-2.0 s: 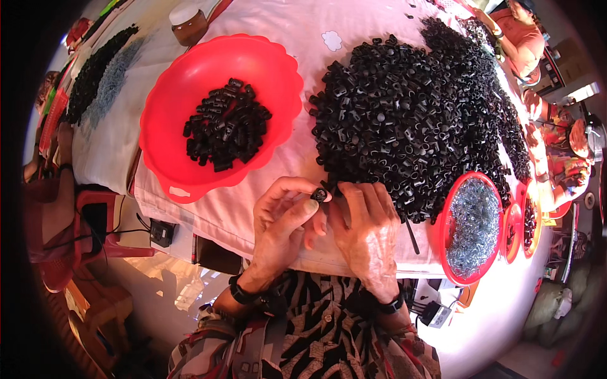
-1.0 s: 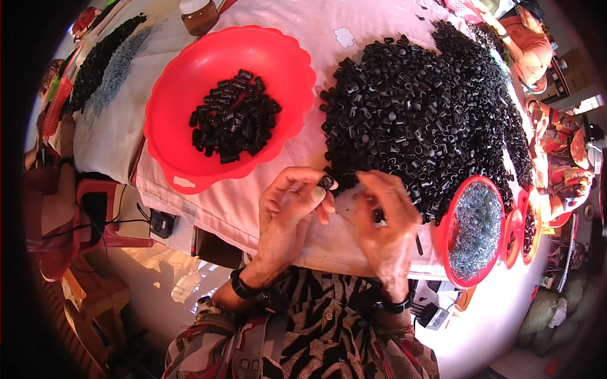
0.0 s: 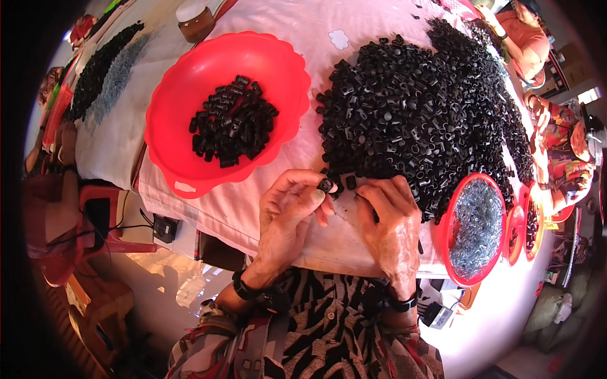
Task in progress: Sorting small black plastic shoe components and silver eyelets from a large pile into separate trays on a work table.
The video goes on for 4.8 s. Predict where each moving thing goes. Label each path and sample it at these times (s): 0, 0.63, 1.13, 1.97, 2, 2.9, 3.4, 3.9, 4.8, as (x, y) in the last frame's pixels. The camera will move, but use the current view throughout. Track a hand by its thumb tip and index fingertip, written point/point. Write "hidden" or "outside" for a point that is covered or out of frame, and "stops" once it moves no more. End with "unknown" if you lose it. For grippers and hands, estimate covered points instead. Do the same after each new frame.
black plastic cap: (326, 186) (331, 192) (356, 206) (358, 212) (358, 212) (360, 216) (358, 220) hidden hidden
left hand: (316, 191)/(321, 182) (324, 199)/(327, 188) (347, 214)/(350, 200) (350, 220)/(355, 209) (350, 220)/(355, 208) (350, 217)/(351, 215) (349, 216)/(350, 214) (235, 151)/(234, 139) (296, 198)/(308, 182)
right hand: (367, 201)/(367, 193) (355, 201)/(359, 188) (376, 209)/(377, 194) (372, 215)/(374, 204) (371, 215)/(373, 204) (357, 221)/(373, 206) (356, 224)/(372, 209) (377, 225)/(389, 210) (457, 229)/(459, 222)

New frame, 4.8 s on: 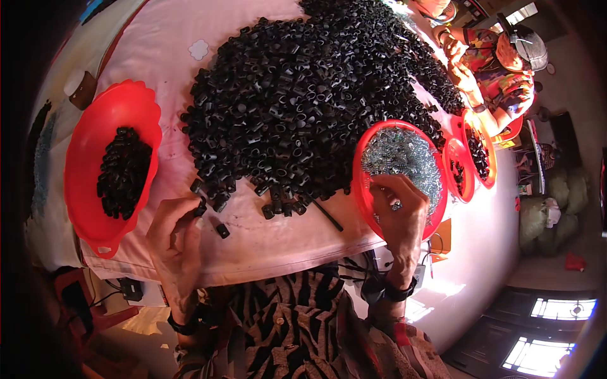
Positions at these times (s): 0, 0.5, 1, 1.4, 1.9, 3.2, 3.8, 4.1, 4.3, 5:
black plastic cap: (200, 208) (242, 224) (244, 218) (255, 222) (253, 225) (230, 211) (256, 214) (257, 213) (255, 213) (260, 214)
left hand: (195, 222)/(195, 204) (237, 235)/(242, 214) (239, 229)/(242, 215) (248, 230)/(251, 219) (247, 232)/(250, 218) (225, 222)/(226, 205) (253, 224)/(251, 209) stops
right hand: (379, 190)/(378, 181) (377, 186)/(373, 180) (370, 192)/(371, 187) (274, 224)/(274, 216) (262, 232)/(262, 223) (262, 207)/(256, 192) (270, 212)/(273, 203) (265, 211)/(268, 200) (264, 213)/(265, 200) (270, 214)/(267, 197)

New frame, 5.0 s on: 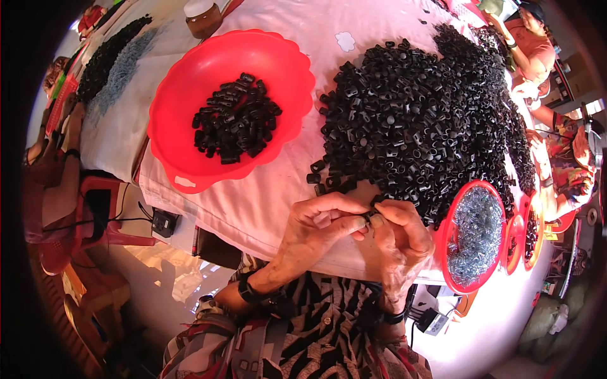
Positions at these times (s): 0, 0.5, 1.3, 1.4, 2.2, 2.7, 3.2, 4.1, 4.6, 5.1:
black plastic cap: hidden hidden hidden hidden hidden hidden (335, 188) (342, 200) (339, 201) hidden
left hand: (359, 224)/(366, 212) (363, 221)/(368, 211) (353, 214)/(356, 211) (346, 214)/(350, 210) (254, 130)/(250, 117) (327, 201)/(336, 191) (322, 195)/(332, 185) (336, 212)/(345, 193) (336, 211)/(344, 194) (395, 247)/(398, 243)
right hand: (375, 220)/(381, 205) (360, 223)/(382, 204) (356, 223)/(378, 208) (355, 221)/(377, 206) (399, 228)/(408, 216) (396, 230)/(401, 221) (454, 249)/(457, 240) (465, 243)/(469, 234) (463, 240)/(463, 231) (469, 245)/(472, 242)

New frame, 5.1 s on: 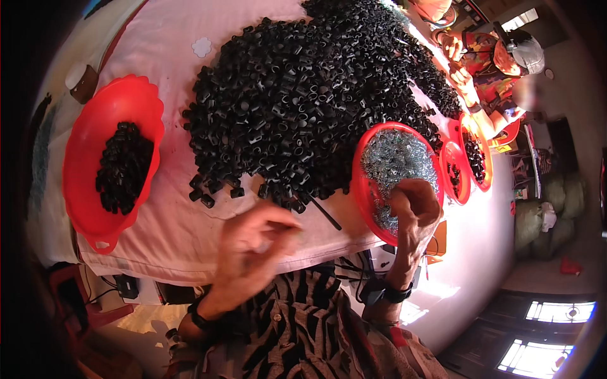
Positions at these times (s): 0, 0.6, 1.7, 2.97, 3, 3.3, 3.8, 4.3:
black plastic cap: hidden hidden (286, 216) (261, 234) (261, 234) (260, 234) (234, 207) (233, 209)
small silver spring: hidden hidden (372, 207) (270, 233) (270, 233) hidden hidden hidden
left hand: (296, 233)/(298, 228) (379, 207)/(386, 195) (284, 226)/(290, 198) (257, 245)/(254, 228) (256, 245)/(253, 227) (257, 245)/(254, 228) (230, 217)/(229, 201) (229, 218)/(227, 202)
right hand: (396, 195)/(398, 190) (393, 202)/(392, 193) (377, 215)/(382, 207) (276, 238)/(272, 228) (275, 237)/(271, 227) (273, 236)/(270, 225) (300, 211)/(301, 195) (276, 217)/(277, 196)

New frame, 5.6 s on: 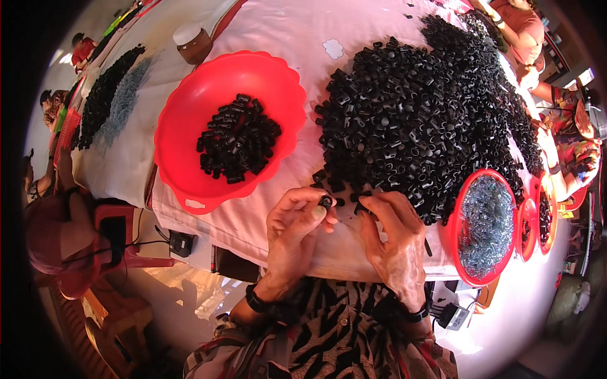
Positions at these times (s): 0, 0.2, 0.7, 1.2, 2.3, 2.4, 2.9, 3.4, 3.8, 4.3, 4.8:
black plastic cap: (325, 202) (327, 201) (325, 201) (327, 201) (328, 201) (328, 201) (324, 199) (324, 198) (326, 198) (347, 215) (370, 228)
left hand: (315, 210)/(321, 195) (318, 209)/(323, 195) (317, 209)/(321, 195) (318, 208)/(323, 194) (321, 209)/(326, 195) (320, 208)/(325, 195) (316, 208)/(320, 189) (318, 206)/(321, 189) (319, 205)/(323, 190) (342, 223)/(343, 209) (365, 238)/(367, 222)
right hand: (372, 212)/(368, 203) (391, 222)/(391, 211) (408, 234)/(414, 218) (382, 222)/(384, 203) (385, 212)/(385, 198) (380, 213)/(381, 198) (368, 206)/(368, 185) (384, 214)/(388, 202) (383, 205)/(382, 196) (386, 218)/(388, 218) (384, 236)/(392, 221)

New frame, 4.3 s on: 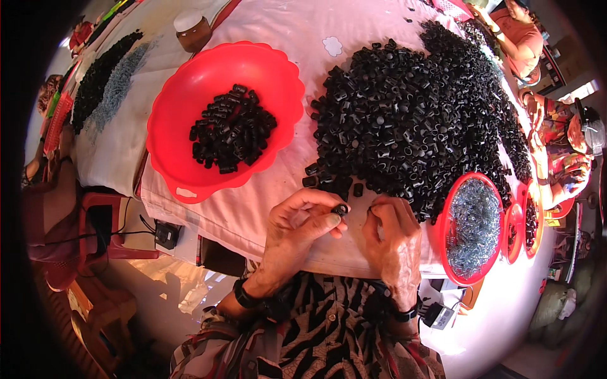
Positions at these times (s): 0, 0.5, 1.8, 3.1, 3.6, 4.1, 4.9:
black plastic cap: (340, 210) (362, 223) (360, 217) (353, 217) hidden hidden hidden
left hand: (335, 218)/(336, 204) (357, 233)/(359, 218) (352, 222)/(357, 211) (347, 225)/(347, 211) (301, 189)/(302, 170) (318, 221)/(318, 189) (324, 202)/(332, 184)
right hand: (376, 216)/(379, 215) (376, 232)/(385, 218) (362, 229)/(373, 208) (368, 238)/(388, 216) (382, 224)/(390, 214) (377, 233)/(380, 228) (369, 232)/(372, 223)

